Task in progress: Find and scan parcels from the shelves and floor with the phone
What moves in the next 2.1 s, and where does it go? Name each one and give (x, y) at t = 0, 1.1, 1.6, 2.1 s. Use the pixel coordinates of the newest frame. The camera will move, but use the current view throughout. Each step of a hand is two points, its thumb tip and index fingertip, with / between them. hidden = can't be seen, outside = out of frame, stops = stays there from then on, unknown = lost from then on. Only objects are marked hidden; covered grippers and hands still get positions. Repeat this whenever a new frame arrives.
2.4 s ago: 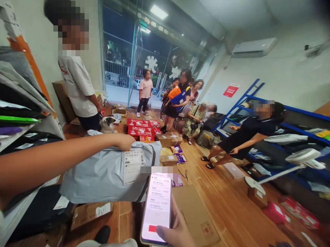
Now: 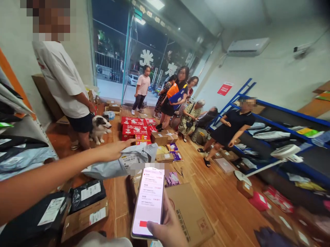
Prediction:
smartphone: (149, 202) (125, 181) (89, 173) (101, 199)
light grey plastic mailer: (121, 161) (125, 168) (78, 167) (78, 209)
left hand: (126, 151)/(137, 142) (121, 161)/(126, 166) (79, 156)/(83, 162) (50, 215)/(71, 200)
right hand: (146, 228)/(150, 183) (136, 172)/(130, 170) (97, 166)/(94, 160) (107, 183)/(94, 195)

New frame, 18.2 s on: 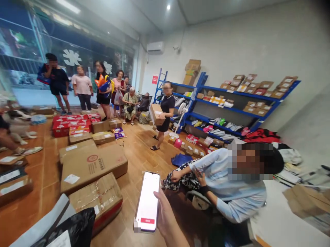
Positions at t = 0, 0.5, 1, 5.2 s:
smartphone: (148, 201) (155, 153) (154, 133) hidden
light grey plastic mailer: hidden hidden (135, 129) (129, 91)
black plastic mailer with white label: hidden hidden (137, 134) (132, 91)
right hand: (154, 191)/(151, 183) (157, 142)/(154, 148) (156, 127)/(153, 130) unknown

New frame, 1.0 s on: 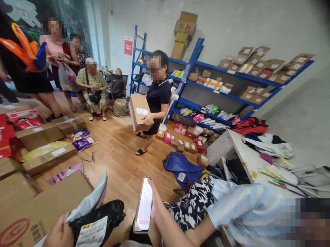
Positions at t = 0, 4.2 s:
light grey plastic mailer: (89, 201) (78, 70)
black plastic mailer with white label: (95, 223) (87, 70)
left hand: (68, 217)/(72, 216) (83, 64)/(83, 66)

